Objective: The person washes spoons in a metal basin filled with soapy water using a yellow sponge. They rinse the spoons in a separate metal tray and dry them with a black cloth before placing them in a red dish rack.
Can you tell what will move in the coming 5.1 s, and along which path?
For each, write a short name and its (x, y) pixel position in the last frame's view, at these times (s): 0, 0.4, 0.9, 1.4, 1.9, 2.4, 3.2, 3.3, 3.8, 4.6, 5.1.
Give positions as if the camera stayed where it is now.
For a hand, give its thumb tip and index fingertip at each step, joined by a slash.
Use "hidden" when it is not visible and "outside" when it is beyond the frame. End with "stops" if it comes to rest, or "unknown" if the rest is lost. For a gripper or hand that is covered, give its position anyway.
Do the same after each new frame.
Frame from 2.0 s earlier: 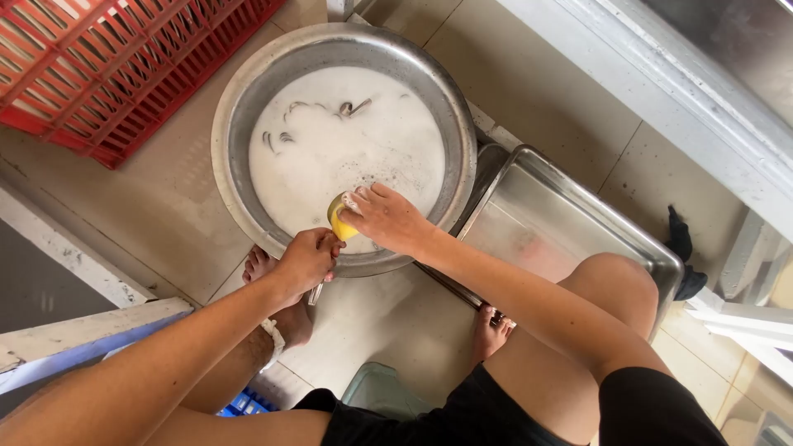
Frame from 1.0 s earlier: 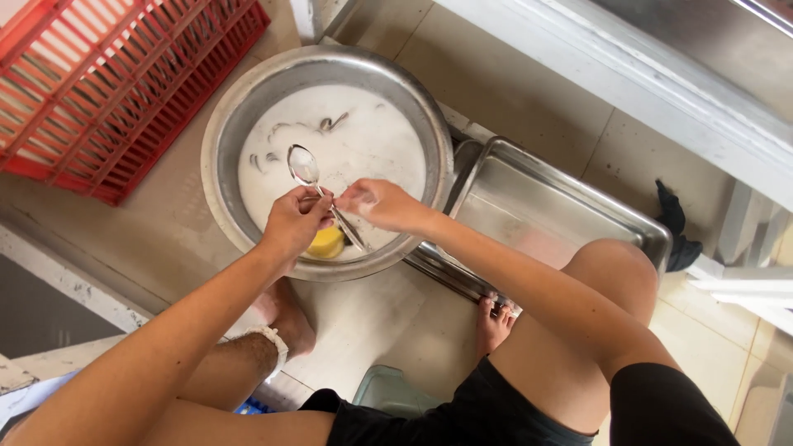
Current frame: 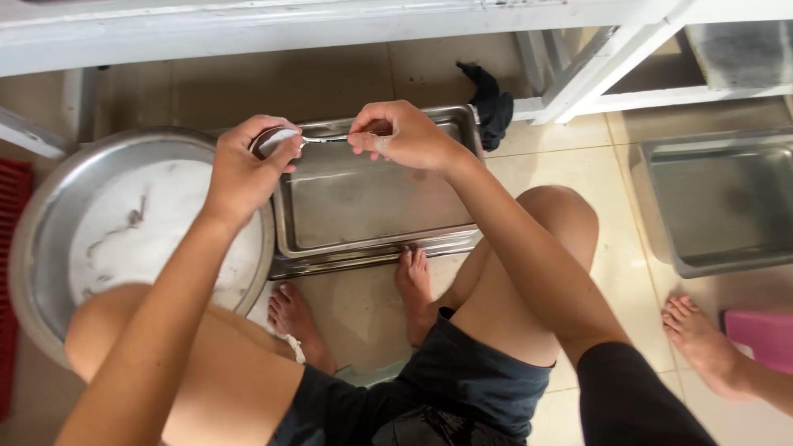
metal spoon with patterned handle: (316, 140) (380, 162) (361, 197) (370, 205) (371, 210) (367, 206) (374, 204) (374, 211) (374, 198) (368, 203) (365, 195)
left hand: (300, 137)/(297, 132) (351, 166)/(363, 155) (336, 200)/(340, 195) (334, 211)/(335, 200) (331, 216)/(330, 206) (329, 210)/(329, 196) (337, 214)/(341, 203) (337, 217)/(337, 208) (337, 211)/(340, 202) (329, 205)/(335, 196) (328, 205)/(334, 196)
right hand: (351, 141)/(351, 141) (406, 164)/(403, 161) (380, 179)/(383, 194) (404, 184)/(403, 179) (406, 189)/(411, 188) (406, 189)/(409, 183) (401, 200)/(395, 197) (401, 207)/(401, 196) (401, 197)/(399, 193) (400, 204)/(396, 196) (397, 192)/(397, 189)

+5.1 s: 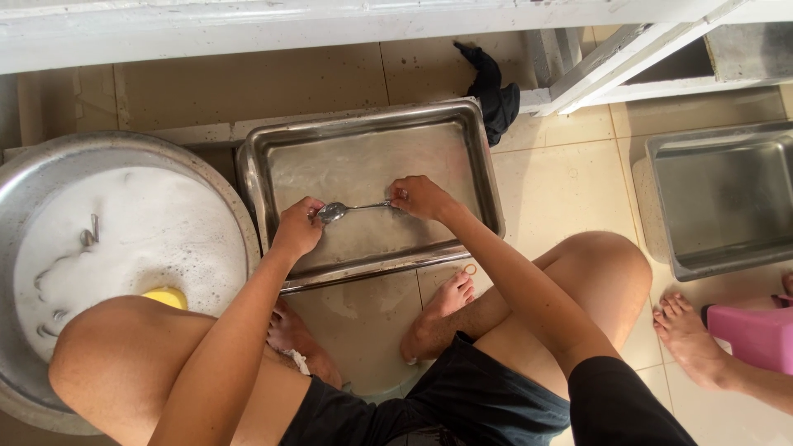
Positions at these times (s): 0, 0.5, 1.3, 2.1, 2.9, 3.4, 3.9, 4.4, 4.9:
metal spoon with patterned handle: (358, 207) (361, 212) (362, 208) (367, 227) (328, 191) (333, 188) (341, 182) (353, 192) (375, 230)
black cloth: (498, 110) (498, 110) (498, 110) (498, 110) (498, 110) (499, 108) (500, 107) (539, 83) (381, 175)
left hand: (316, 220)/(322, 208) (318, 219)/(322, 212) (322, 222)/(325, 210) (322, 224)/(328, 219) (342, 201)/(342, 203) (329, 206)/(327, 211) (341, 202)/(343, 205) (361, 206)/(363, 207) (376, 229)/(384, 220)
right hand: (394, 204)/(394, 200) (394, 200)/(395, 199) (397, 209)/(396, 201) (399, 230)/(400, 226) (377, 215)/(376, 214) (504, 120)/(508, 121) (496, 119)/(504, 114) (577, 85)/(566, 87) (411, 158)/(400, 144)

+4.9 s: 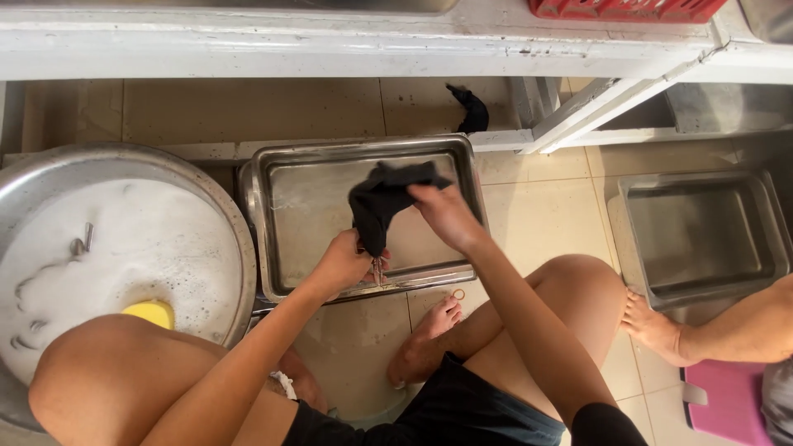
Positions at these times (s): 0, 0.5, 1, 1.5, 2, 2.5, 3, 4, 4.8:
metal spoon with patterned handle: (375, 251) (374, 252) (369, 244) (358, 247) (362, 227) (376, 244) (324, 210) (345, 205) (335, 223)
black cloth: (387, 198) (381, 201) (447, 156) (372, 218) (394, 202) (383, 213) (370, 245) (381, 229) (377, 268)
left hand: (377, 250)/(384, 242) (381, 247)/(384, 251) (371, 257)/(376, 259) (361, 246)/(368, 250) (366, 238)/(374, 244) (366, 217)/(350, 209) (309, 184)/(308, 185) (343, 196)/(351, 195) (342, 205)/(341, 206)
right hand: (412, 185)/(402, 173) (369, 203)/(374, 189) (446, 158)/(444, 146) (387, 220)/(396, 227) (381, 196)/(384, 191) (367, 229)/(368, 225) (358, 255)/(376, 256) (369, 223)/(368, 187) (377, 229)/(357, 234)

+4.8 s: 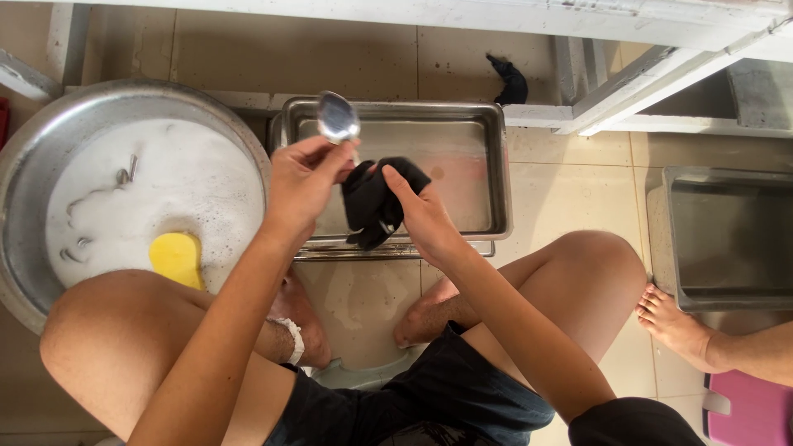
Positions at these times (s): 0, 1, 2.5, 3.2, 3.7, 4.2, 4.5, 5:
metal spoon with patterned handle: (347, 159) (373, 169) (356, 179) (361, 133) (362, 137) (385, 149) stops
black cloth: (379, 198) (392, 207) (375, 210) (424, 173) (402, 185) (564, 121) (561, 132) (542, 118)
left hand: (355, 141)/(355, 143) (380, 154)/(381, 155) (357, 156)/(355, 159) (358, 116)/(356, 113) (363, 125)/(354, 115) (384, 136)/(379, 126) stops
right hand: (387, 168)/(367, 172) (369, 186)/(369, 203) (352, 198)/(367, 214) (404, 147)/(410, 158) (388, 195)/(393, 188) (561, 91)/(570, 106) (571, 105)/(583, 116) (572, 87)/(569, 107)

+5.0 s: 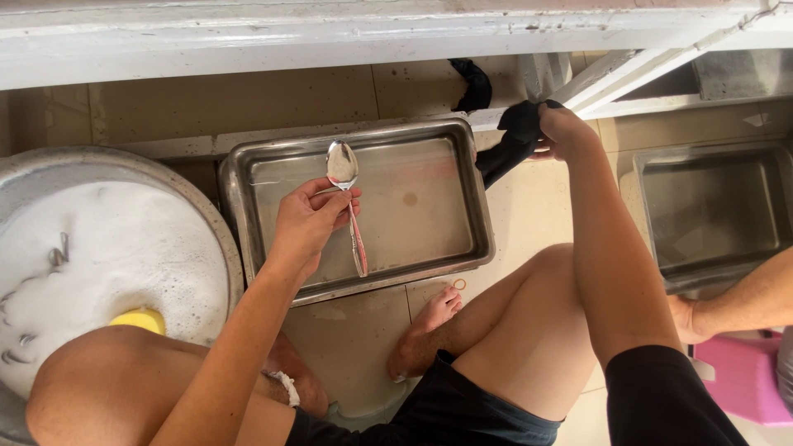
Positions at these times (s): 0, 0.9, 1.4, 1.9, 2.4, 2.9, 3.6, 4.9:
metal spoon with patterned handle: (351, 207) (355, 215) (357, 216) (339, 220) (337, 235) outside outside hidden
black cloth: (513, 139) (468, 124) stops
left hand: (347, 194)/(340, 181) (352, 201)/(345, 186) (355, 205)/(349, 190) (340, 206)/(321, 187) (291, 200)/(314, 199) (297, 216)/(320, 213) (284, 234)/(309, 224) (16, 395)/(56, 360)
right hand: (541, 101)/(538, 117) (499, 156)/(499, 158) (476, 129)/(492, 121) (335, 241)/(341, 249) (335, 256)/(337, 267) outside outside outside

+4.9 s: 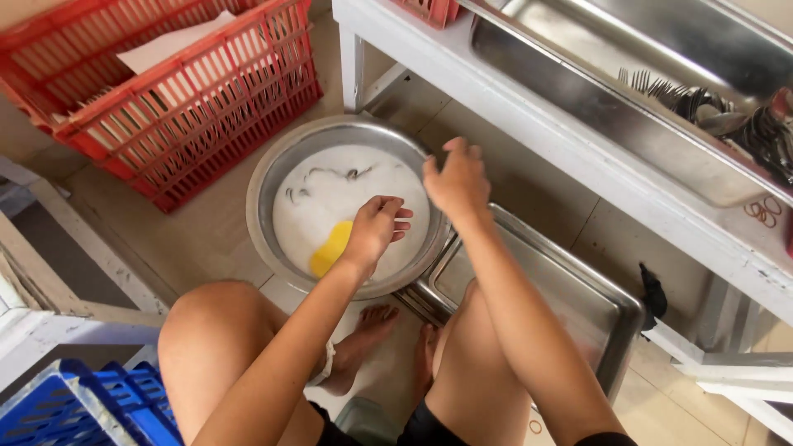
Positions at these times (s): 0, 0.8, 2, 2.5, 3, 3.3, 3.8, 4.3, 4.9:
yellow sponge: (332, 249) (332, 249) (332, 249) (332, 249) (332, 249) (332, 249) (332, 249) (357, 245) (348, 164)
metal spoon: hidden hidden hidden (346, 199) (325, 205) (328, 208) (318, 220) (329, 202) (338, 194)
metal spoon: hidden hidden hidden hidden (333, 207) (336, 211) (373, 217) hidden hidden
left hand: (396, 201)/(402, 205) (306, 133)/(318, 137) (281, 120)/(297, 118) (309, 168)/(321, 170) (338, 209)/(343, 216) (333, 216)/(335, 220) (319, 225)/(322, 225) (331, 206)/(336, 207) (340, 204)/(347, 202)
right hand: (429, 160)/(446, 151) (369, 200)/(371, 192) (347, 230)/(357, 226) (356, 210)/(361, 208) (337, 217)/(341, 221) (336, 219)/(341, 223) (381, 228)/(384, 235) (355, 251)/(352, 240) (354, 170)/(356, 162)

